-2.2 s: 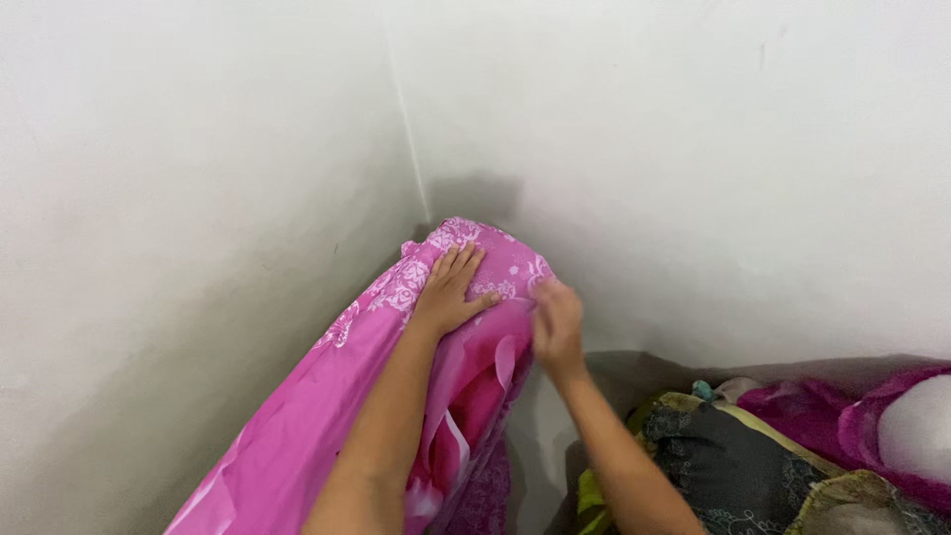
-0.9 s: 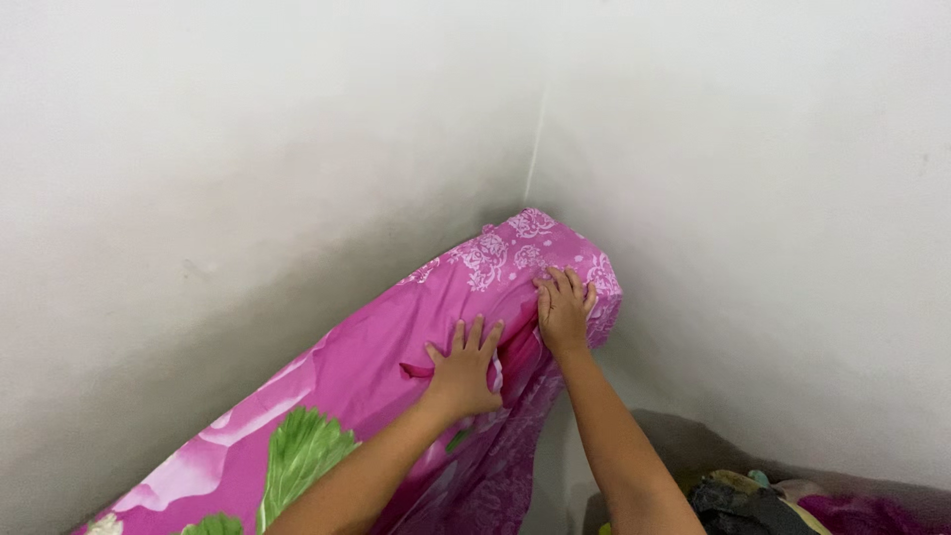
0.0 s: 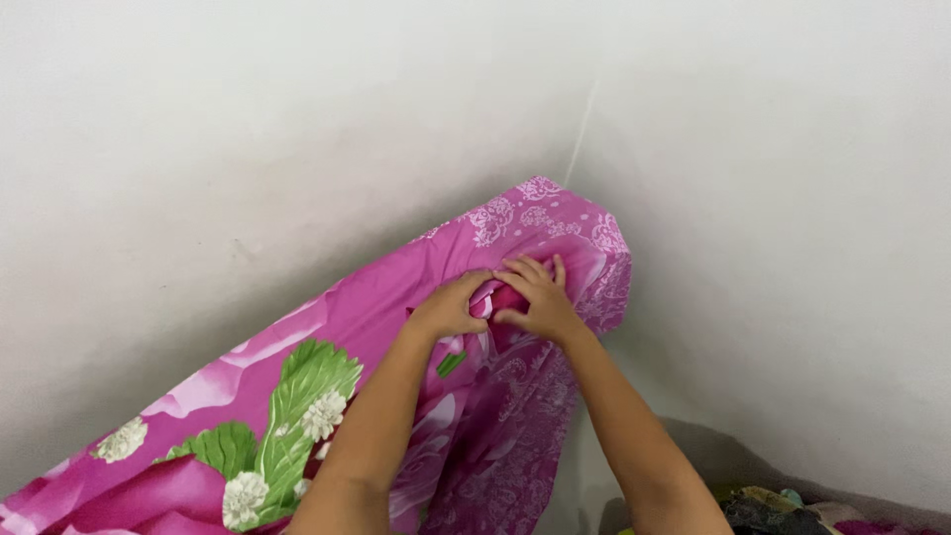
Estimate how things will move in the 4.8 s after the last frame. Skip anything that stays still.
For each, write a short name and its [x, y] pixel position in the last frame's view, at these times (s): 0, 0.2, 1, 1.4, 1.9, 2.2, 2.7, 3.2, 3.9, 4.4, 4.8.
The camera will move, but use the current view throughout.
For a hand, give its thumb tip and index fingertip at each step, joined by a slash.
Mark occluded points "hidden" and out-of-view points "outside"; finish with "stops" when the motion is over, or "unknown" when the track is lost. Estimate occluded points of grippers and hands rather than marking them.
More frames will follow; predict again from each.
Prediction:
pink floral bed sheet: [394, 379] [393, 386] [380, 414] [392, 404] [394, 391] [406, 390] [407, 391] [391, 400] stops
left hand: [486, 328]/[493, 273] [480, 323]/[480, 271] [491, 321]/[483, 274] [505, 321]/[505, 277] [505, 318]/[550, 290] [531, 341]/[550, 284] [525, 334]/[552, 286] [527, 332]/[561, 279] stops
right hand: [500, 309]/[499, 272] [489, 317]/[494, 269] [500, 302]/[504, 261] [581, 296]/[602, 267] [582, 298]/[595, 286] [595, 301]/[598, 300] [585, 309]/[592, 296] [570, 332]/[569, 328] [621, 283]/[623, 280] [597, 311]/[599, 305] [597, 334]/[600, 319]

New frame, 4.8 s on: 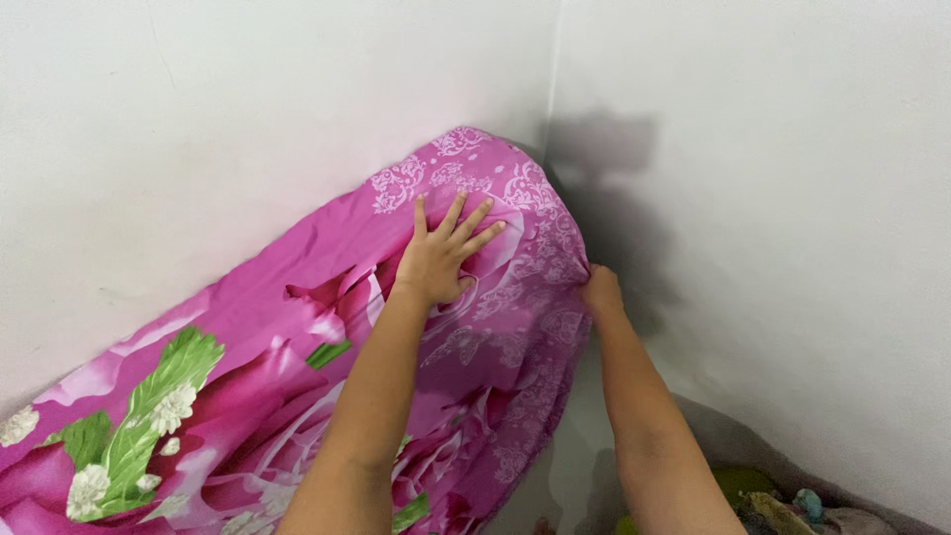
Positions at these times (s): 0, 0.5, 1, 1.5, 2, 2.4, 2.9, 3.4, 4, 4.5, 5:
pink floral bed sheet: [349, 357] [348, 355] [345, 349] [353, 337] [362, 336] [354, 337] [350, 338] [352, 334] stops
left hand: [472, 286]/[501, 223] [475, 288]/[501, 223] [508, 288]/[508, 206] [511, 268]/[535, 195] [502, 266]/[509, 193] [506, 259]/[499, 193] [505, 255]/[504, 189] [505, 253]/[504, 189] [495, 248]/[501, 190] stops
right hand: [580, 283]/[585, 267] [611, 222]/[614, 212] [576, 209]/[577, 202] [546, 229]/[547, 205] [547, 285]/[553, 254] [536, 319]/[567, 283] [583, 308]/[584, 302] [603, 244]/[604, 242] [586, 304]/[587, 302] [614, 275]/[620, 268] [587, 255]/[597, 247]

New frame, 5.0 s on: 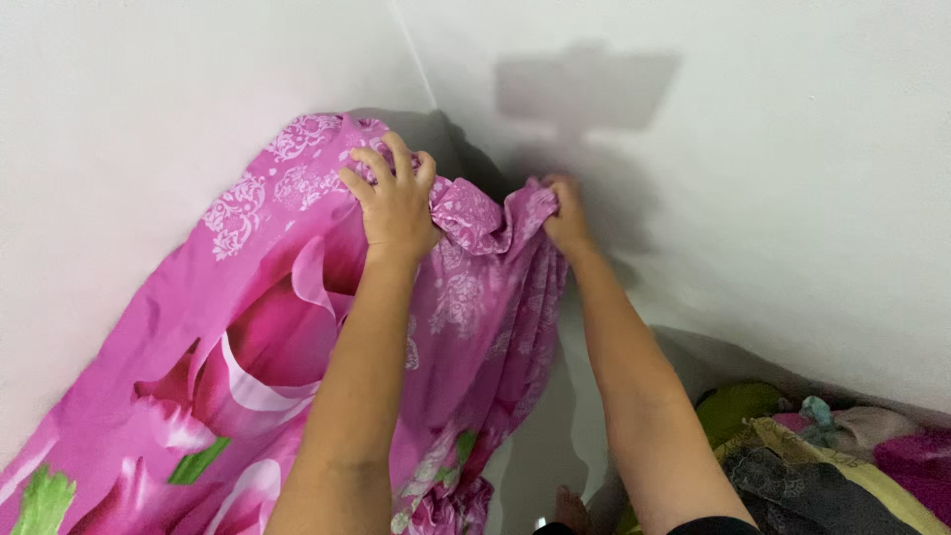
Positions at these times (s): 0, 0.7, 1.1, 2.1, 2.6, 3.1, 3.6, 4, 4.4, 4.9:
pink floral bed sheet: [300, 345] [298, 343] [283, 336] [277, 341] [277, 339] [273, 338] [281, 339] [280, 362] [264, 399] [286, 400]
left hand: [427, 218]/[415, 156] [437, 235]/[422, 164] [455, 251]/[431, 186] [443, 220]/[459, 195] [437, 224]/[451, 192] [438, 223]/[449, 193] [466, 218]/[458, 153] [416, 222]/[431, 183] [384, 279]/[373, 239] [389, 336]/[356, 268]
right hand: [538, 202]/[547, 190] [517, 203]/[526, 208] [468, 213]/[467, 210] [530, 287]/[534, 296] [591, 220]/[592, 209] [537, 231]/[558, 191] [500, 219]/[498, 185] [437, 224]/[432, 181] [380, 253]/[372, 201] [433, 229]/[437, 192]

